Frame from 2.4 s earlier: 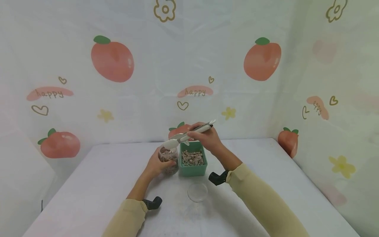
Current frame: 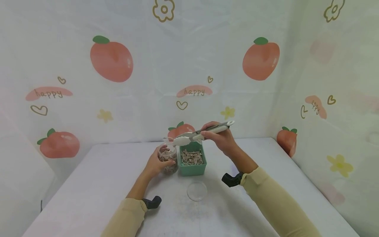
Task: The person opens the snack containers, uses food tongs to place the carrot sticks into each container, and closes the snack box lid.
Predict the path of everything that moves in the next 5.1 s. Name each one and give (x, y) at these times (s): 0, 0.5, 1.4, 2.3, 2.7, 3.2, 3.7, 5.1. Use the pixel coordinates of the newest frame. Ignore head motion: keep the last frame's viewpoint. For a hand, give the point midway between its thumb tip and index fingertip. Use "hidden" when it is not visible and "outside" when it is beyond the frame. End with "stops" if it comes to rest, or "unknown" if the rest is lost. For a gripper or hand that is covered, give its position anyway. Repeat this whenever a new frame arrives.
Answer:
white and steel food tongs: (203, 134) (198, 136) (208, 142) (210, 144) (209, 145) (207, 145) (205, 146) (203, 147)
right hand: (200, 132) (196, 134) (207, 142) (206, 143) (206, 146) (204, 146) (202, 148) (200, 147)

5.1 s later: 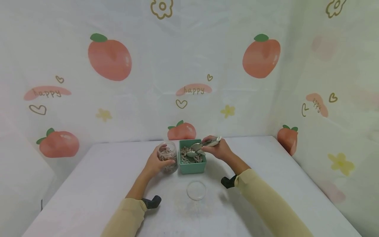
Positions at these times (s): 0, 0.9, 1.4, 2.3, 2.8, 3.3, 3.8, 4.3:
white and steel food tongs: (203, 146) (204, 145) (208, 142) (205, 133) (195, 133) (187, 136) stops
bunch of thin pale sticks: hidden (191, 151) (191, 146) (183, 136) (170, 137) (163, 140) (164, 143) (166, 143)
right hand: (200, 146) (201, 145) (205, 142) (200, 132) (191, 132) (182, 135) stops

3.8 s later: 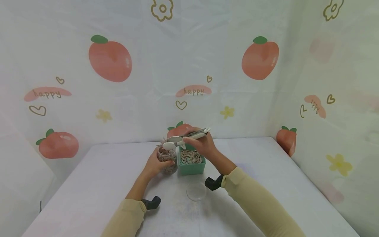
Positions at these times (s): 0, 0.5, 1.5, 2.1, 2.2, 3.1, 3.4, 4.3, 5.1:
white and steel food tongs: (186, 138) (187, 138) (191, 138) (202, 136) (204, 137) (209, 145) (208, 145) (205, 146) (203, 146)
bunch of thin pale sticks: (164, 144) (165, 144) (167, 151) hidden hidden hidden hidden hidden hidden
right hand: (181, 138) (182, 137) (188, 136) (198, 135) (200, 136) (207, 144) (205, 145) (202, 144) (201, 144)

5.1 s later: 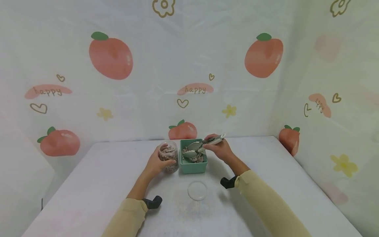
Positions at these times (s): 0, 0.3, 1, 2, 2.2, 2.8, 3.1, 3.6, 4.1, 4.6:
white and steel food tongs: (204, 145) (206, 145) (202, 146) (201, 146) (201, 146) (201, 146) (202, 146) (206, 141) (208, 135) (200, 133)
bunch of thin pale sticks: hidden hidden hidden hidden hidden hidden (187, 150) (189, 145) (186, 138) (174, 135)
right hand: (202, 143) (203, 143) (201, 147) (199, 146) (199, 146) (198, 146) (199, 146) (203, 141) (203, 133) (196, 131)

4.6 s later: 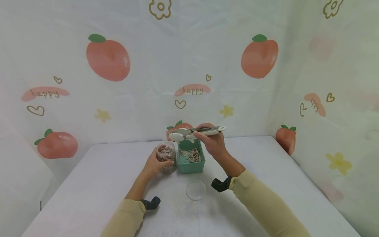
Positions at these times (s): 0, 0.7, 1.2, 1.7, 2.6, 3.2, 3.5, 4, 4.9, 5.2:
white and steel food tongs: (197, 133) (188, 139) (189, 139) (194, 137) (205, 137) (207, 139) (209, 139) (209, 140) (204, 141) (204, 143)
bunch of thin pale sticks: (172, 136) (164, 143) (166, 146) (166, 150) hidden hidden hidden hidden hidden hidden
right hand: (193, 131) (184, 138) (187, 136) (192, 135) (203, 135) (206, 136) (207, 137) (208, 138) (201, 141) (202, 141)

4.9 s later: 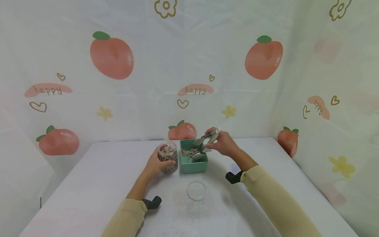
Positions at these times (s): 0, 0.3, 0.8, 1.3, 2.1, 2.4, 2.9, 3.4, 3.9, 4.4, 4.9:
white and steel food tongs: (207, 142) (206, 143) (206, 144) (204, 144) (204, 144) (202, 145) (203, 145) (204, 145) (205, 145) (209, 140) (208, 134)
bunch of thin pale sticks: hidden hidden hidden hidden hidden hidden hidden hidden (190, 152) (191, 145) (186, 138)
right hand: (204, 141) (204, 141) (204, 142) (201, 142) (201, 143) (201, 143) (202, 143) (202, 144) (204, 143) (208, 138) (207, 132)

